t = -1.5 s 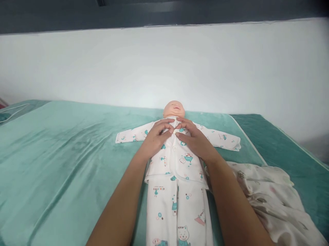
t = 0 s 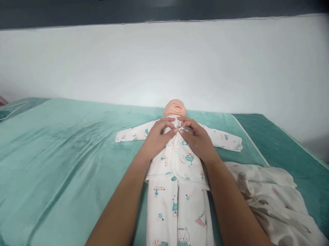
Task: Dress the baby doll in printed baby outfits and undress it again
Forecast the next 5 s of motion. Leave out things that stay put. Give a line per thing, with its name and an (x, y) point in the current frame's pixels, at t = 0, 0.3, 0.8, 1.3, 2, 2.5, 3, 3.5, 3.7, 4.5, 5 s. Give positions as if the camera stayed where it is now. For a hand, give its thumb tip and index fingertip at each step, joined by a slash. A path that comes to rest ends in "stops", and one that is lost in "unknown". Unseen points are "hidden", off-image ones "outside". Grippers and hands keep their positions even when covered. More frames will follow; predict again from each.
white printed baby shirt: (177, 150) (176, 152) (176, 153) (176, 153) (171, 153) (203, 149) (208, 155) (204, 158) (205, 154) (207, 155) (145, 158)
left hand: (177, 130)/(176, 132) (180, 143)/(179, 148) (175, 149)/(175, 151) (175, 146)/(181, 147) (175, 136)/(169, 142) (150, 130)/(148, 128) (133, 135)/(141, 131) (155, 125)/(156, 120) (154, 125)/(156, 121) (144, 126)/(152, 124) (147, 130)/(152, 124)
right hand: (180, 131)/(182, 131) (187, 128)/(188, 127) (180, 137)/(177, 140) (181, 135)/(177, 137) (200, 130)/(196, 133) (212, 127)/(207, 128) (213, 132)/(213, 132) (188, 120)/(183, 116) (194, 124)/(186, 121) (192, 122)/(185, 122) (159, 123)/(157, 120)

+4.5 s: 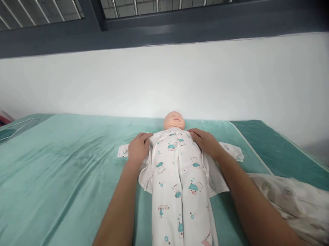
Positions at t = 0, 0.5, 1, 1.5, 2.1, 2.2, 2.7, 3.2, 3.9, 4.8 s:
baby doll: (175, 141) (175, 141) (174, 151) (175, 152) (186, 149) (187, 149) (179, 152) (181, 145) (181, 145) (178, 141)
white printed baby shirt: (210, 167) (147, 172) (149, 167) (150, 169) (157, 166) (158, 166) (153, 170) (151, 168) (213, 165) (217, 164)
left hand: (145, 140)/(153, 137) (149, 144)/(153, 136) (142, 142)/(147, 138) (142, 142)/(144, 137) (136, 147)/(144, 140) (136, 147)/(143, 140) (140, 147)/(144, 142) (138, 148)/(143, 141) (185, 140)/(190, 139) (202, 148)/(202, 145)
right hand: (192, 133)/(186, 133) (160, 138)/(158, 134) (157, 148)/(156, 139) (150, 150)/(147, 145) (160, 136)/(156, 133) (160, 137)/(157, 134) (150, 143)/(148, 139) (202, 144)/(196, 137) (209, 139)/(205, 137) (212, 139)/(208, 136)

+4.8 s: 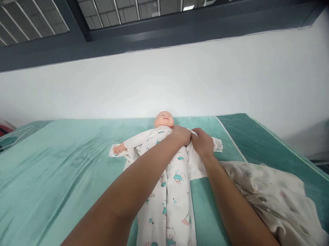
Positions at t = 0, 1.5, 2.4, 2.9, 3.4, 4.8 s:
baby doll: (163, 139) (152, 143) (158, 148) stops
white printed baby shirt: (196, 157) (192, 162) stops
white printed baby pants: (169, 191) (169, 191) (158, 201) (158, 209) (160, 207) (162, 202)
left hand: (185, 144)/(186, 141) (182, 138)/(179, 136) (147, 152)/(144, 148) (144, 153)/(143, 157) (138, 156)/(135, 163) (136, 156)/(137, 157)
right hand: (194, 135)/(191, 132) (198, 132)/(194, 127) (156, 151)/(163, 140) (157, 155)/(170, 158) (181, 146)/(188, 158) (175, 167)/(182, 172)

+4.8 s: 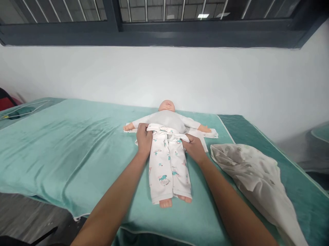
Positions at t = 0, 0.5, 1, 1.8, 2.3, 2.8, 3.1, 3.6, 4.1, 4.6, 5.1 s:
white printed baby pants: (169, 161) (168, 168) (167, 169) (167, 172) (166, 177) (166, 174) (167, 174) (164, 174) (164, 196) (163, 218) (160, 227)
left hand: (150, 128)/(151, 129) (151, 149)/(148, 155) (150, 148)/(150, 146) (150, 149)/(151, 149) (150, 163)/(151, 161) (159, 221)/(158, 168) (161, 200)/(161, 170) (153, 195)/(158, 170) (148, 204)/(157, 186) (144, 216)/(155, 201) (141, 222)/(151, 210)
right hand: (181, 139)/(187, 144) (184, 145)/(189, 147) (181, 151)/(183, 152) (177, 161)/(184, 165) (177, 174)/(183, 173) (170, 213)/(178, 167) (167, 214)/(178, 168) (169, 203)/(177, 179) (175, 210)/(176, 197) (174, 237)/(172, 223) outside/(176, 243)

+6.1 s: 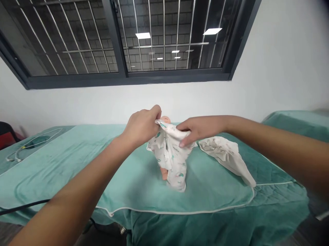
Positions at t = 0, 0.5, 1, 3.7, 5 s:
baby doll: (166, 122) (166, 122) (166, 122) (149, 128) (127, 131)
white printed baby shirt: (186, 138) (186, 138) (186, 138) (186, 138) (160, 132)
white printed baby pants: (174, 152) (181, 151) (179, 147) (139, 163) (147, 162)
left hand: (155, 124)/(158, 121) (172, 135)/(169, 132) (162, 122)/(148, 130) (148, 126)/(151, 129) (148, 159)/(146, 158)
right hand: (181, 147)/(184, 142) (179, 121)/(189, 125) (193, 124)/(208, 126) unknown

